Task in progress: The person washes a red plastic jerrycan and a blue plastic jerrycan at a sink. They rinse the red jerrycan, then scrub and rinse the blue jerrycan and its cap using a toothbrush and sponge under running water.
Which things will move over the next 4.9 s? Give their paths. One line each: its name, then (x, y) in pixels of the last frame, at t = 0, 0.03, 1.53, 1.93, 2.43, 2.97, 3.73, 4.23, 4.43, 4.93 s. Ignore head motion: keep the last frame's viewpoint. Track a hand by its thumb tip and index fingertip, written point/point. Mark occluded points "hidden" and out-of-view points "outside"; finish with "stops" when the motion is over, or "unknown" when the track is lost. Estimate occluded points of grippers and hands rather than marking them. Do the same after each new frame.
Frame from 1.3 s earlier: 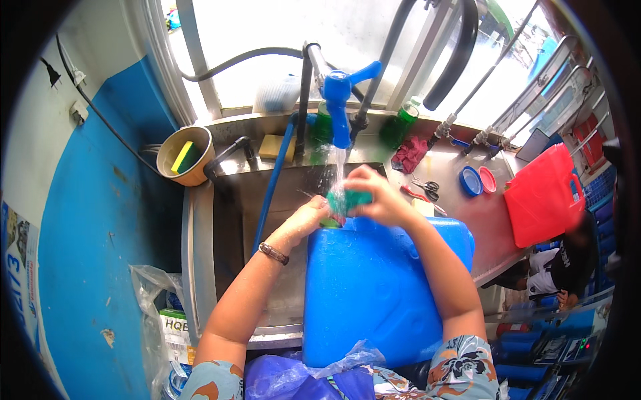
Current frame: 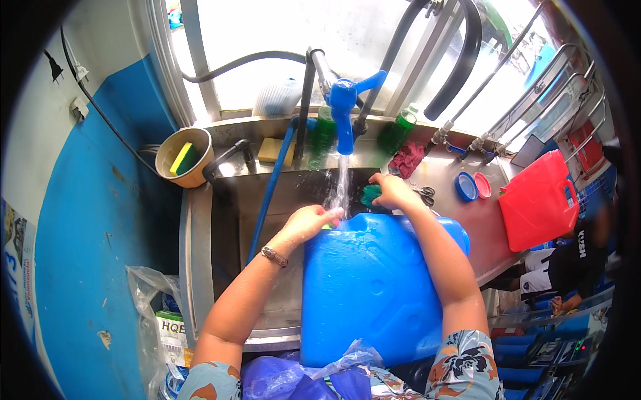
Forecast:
blue plastic jerrycan: (377, 288) (377, 287) (319, 237) (300, 238) (335, 240) (348, 252) (353, 247) (350, 242) (322, 239) (299, 265)
green scouring pad: (372, 195) (373, 192) (372, 150) stops
long blue pipe brush with orange bristles: (270, 190) (270, 190) (270, 190) (270, 190) (266, 200) (242, 172) (516, 215) (461, 208) (436, 200) (371, 262)
left hand: (339, 215)/(329, 226) (341, 218)/(327, 226) (329, 275)/(336, 270) (341, 234)/(343, 231) (256, 227)/(245, 215) (249, 216)/(244, 218) (403, 270)/(407, 263) (388, 236)/(380, 240) (332, 235)/(319, 224) (303, 280)/(289, 263)
right hand: (371, 202)/(366, 179) (374, 198)/(371, 175) (326, 227)/(334, 208) (352, 216)/(334, 209) (384, 233)/(386, 221) (388, 148)/(406, 102) unknown

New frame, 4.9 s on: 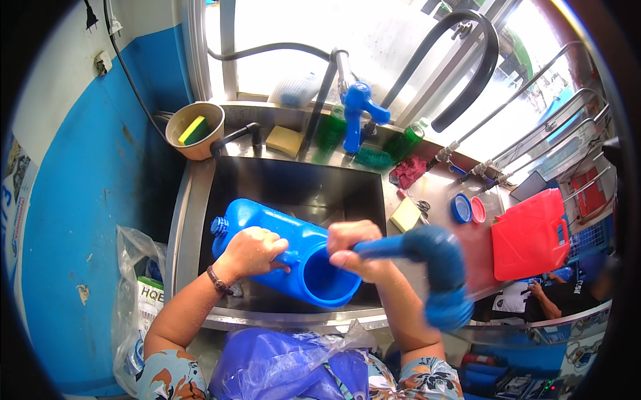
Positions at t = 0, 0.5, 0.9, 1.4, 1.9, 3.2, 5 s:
blue plastic jerrycan: (285, 255) (288, 237) (303, 249) (284, 262) (261, 270) (271, 233) (275, 232)
long blue pipe brush with orange bristles: (351, 252) (375, 220) (384, 222) (356, 243) (315, 271) (305, 183) (311, 185)
left hand: (286, 270)/(276, 251) (296, 244)/(278, 229) (321, 267)/(307, 251) (292, 279)/(271, 265) (260, 294)/(239, 285) (275, 227)/(258, 217) (285, 227)/(265, 220)
right hand: (334, 261)/(349, 259) (356, 203)/(365, 228) (381, 201)/(379, 220) (347, 224)/(344, 246) (287, 267)/(283, 254) (291, 160)/(298, 179) unknown

